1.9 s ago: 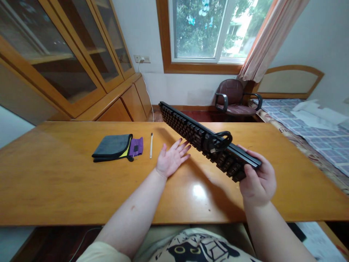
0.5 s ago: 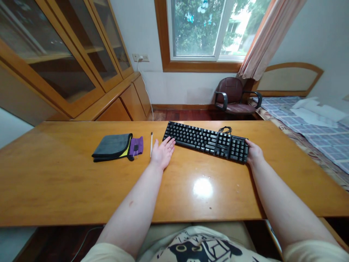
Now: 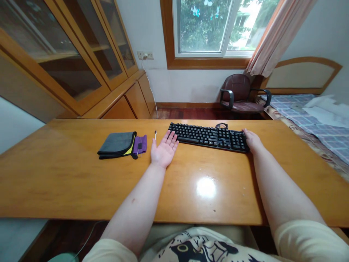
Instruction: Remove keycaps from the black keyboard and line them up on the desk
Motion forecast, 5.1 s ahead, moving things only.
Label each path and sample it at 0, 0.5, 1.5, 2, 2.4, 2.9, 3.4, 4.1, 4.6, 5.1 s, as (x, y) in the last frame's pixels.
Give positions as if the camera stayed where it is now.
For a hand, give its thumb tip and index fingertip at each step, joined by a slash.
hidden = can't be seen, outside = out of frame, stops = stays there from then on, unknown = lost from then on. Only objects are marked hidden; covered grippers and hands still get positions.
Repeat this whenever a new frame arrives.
wire keycap puller with black grip: (140, 146) (140, 146) (140, 146) (140, 146) (140, 146) (140, 146) (138, 143) (162, 139) (213, 150) (251, 139)
left hand: (154, 137)/(169, 131) (159, 137)/(173, 131) (159, 142)/(157, 138) (155, 145)/(154, 144) (174, 145)/(169, 135) (165, 143)/(162, 141) (141, 145)/(137, 144) (166, 139)/(163, 137) (191, 156)/(188, 143) unknown
right hand: (243, 130)/(240, 132) (186, 172)/(182, 154) (185, 164)/(183, 164) (186, 163)/(185, 164) (229, 137)/(232, 133) (239, 136)/(243, 136) (237, 136)/(240, 133) (215, 144)/(211, 145) (219, 146)/(204, 147) (262, 133)/(242, 133)

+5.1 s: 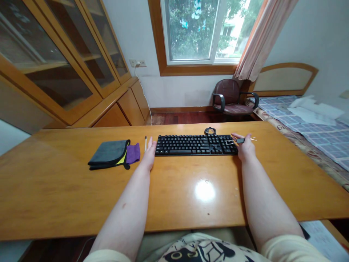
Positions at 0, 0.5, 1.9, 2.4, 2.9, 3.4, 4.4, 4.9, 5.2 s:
black keyboard: (197, 145) (199, 151) (207, 159) stops
wire keycap puller with black grip: (240, 140) (244, 141) (251, 139) (185, 135) (171, 140) (171, 140) (170, 146) (173, 141) (176, 137)
right hand: (251, 134)/(233, 135) (253, 133)/(236, 137) (250, 133)/(241, 142) (179, 138)/(183, 139) (168, 142)/(171, 145) (168, 142)/(170, 145) (168, 149)/(168, 150) (170, 143)/(170, 146) (171, 139)/(171, 142)

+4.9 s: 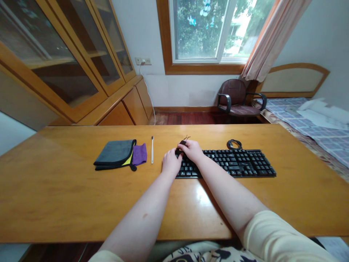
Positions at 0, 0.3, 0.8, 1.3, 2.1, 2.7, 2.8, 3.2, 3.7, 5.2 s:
wire keycap puller with black grip: (183, 143) (186, 139) (185, 142) (187, 139) (187, 141) (185, 143) (185, 142) (185, 143) (209, 134) (197, 133)
black keycap: hidden (176, 148) (174, 148) (174, 147) (173, 148) (173, 146) (173, 146) (169, 148) (174, 136) (172, 135)
left hand: (181, 154)/(178, 150) (180, 150)/(178, 144) (179, 148)/(177, 146) (178, 147)/(178, 144) (177, 148)/(176, 146) (176, 147)/(174, 145) (177, 147)/(175, 144) (171, 144)/(170, 143) (176, 138)/(177, 135) (180, 157)/(179, 150)
right hand: (179, 145)/(178, 147) (181, 141)/(180, 143) (179, 145)/(178, 147) (181, 141)/(178, 144) (180, 144)/(178, 146) (179, 146)/(176, 146) (179, 145)/(177, 145) (180, 145)/(178, 145) (208, 130)/(202, 132) (192, 133)/(191, 136)

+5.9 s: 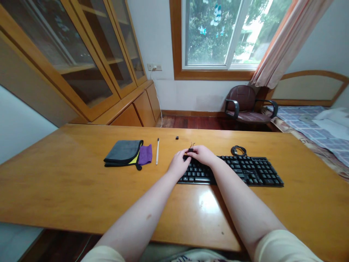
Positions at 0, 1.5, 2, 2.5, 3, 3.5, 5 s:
wire keycap puller with black grip: (191, 150) (201, 142) (197, 146) (198, 144) (205, 141) stops
black keycap: hidden (189, 148) (185, 148) (183, 144) (186, 135) (183, 137) (183, 138)
left hand: (189, 157)/(189, 150) (191, 151)/(190, 147) (190, 150)/(188, 145) (185, 146)/(183, 143) (185, 136)/(188, 135) (183, 138)/(185, 135) (178, 139)/(178, 134)
right hand: (188, 154)/(187, 155) (196, 143)/(192, 145) (193, 147)/(190, 148) (194, 146)/(191, 146) (201, 140)/(197, 141) stops

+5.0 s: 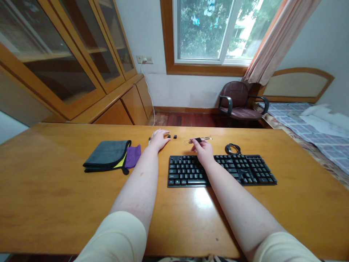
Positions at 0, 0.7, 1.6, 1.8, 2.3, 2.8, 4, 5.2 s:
wire keycap puller with black grip: (198, 140) (198, 140) (198, 140) (198, 140) (198, 140) (198, 140) (198, 140) (186, 148)
left hand: (170, 139)/(169, 133) (171, 138)/(170, 135) (177, 138)/(176, 136) (177, 139)/(176, 135) (170, 139)/(171, 136) (170, 139)/(170, 135) (177, 139)/(176, 137) (188, 160)/(184, 149)
right hand: (193, 140)/(189, 143) (193, 139)/(190, 142) (193, 139)/(190, 142) (193, 139)/(190, 142) (193, 139)/(190, 142) (193, 139)/(190, 142) (193, 139)/(190, 142) (183, 151)/(181, 154)

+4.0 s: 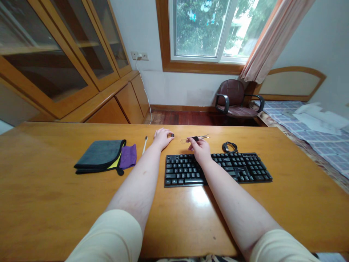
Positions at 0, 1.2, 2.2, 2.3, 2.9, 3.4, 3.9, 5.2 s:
wire keycap puller with black grip: (195, 139) (183, 147) (192, 140) (191, 140) (188, 142) stops
black keycap: hidden hidden (182, 148) (181, 149) (177, 149) (175, 149) stops
left hand: (174, 138)/(173, 135) (185, 159)/(181, 148) (182, 154)/(180, 145) (181, 153)/(180, 144) (181, 152)/(180, 148) (180, 151)/(177, 147) (179, 150)/(177, 148) (179, 150)/(176, 146)
right hand: (190, 138)/(186, 141) (180, 150)/(178, 154) (185, 141)/(182, 144) (184, 142)/(181, 144) (182, 145)/(180, 147) (181, 145)/(181, 150) (181, 148)/(178, 150) (181, 145)/(178, 146)

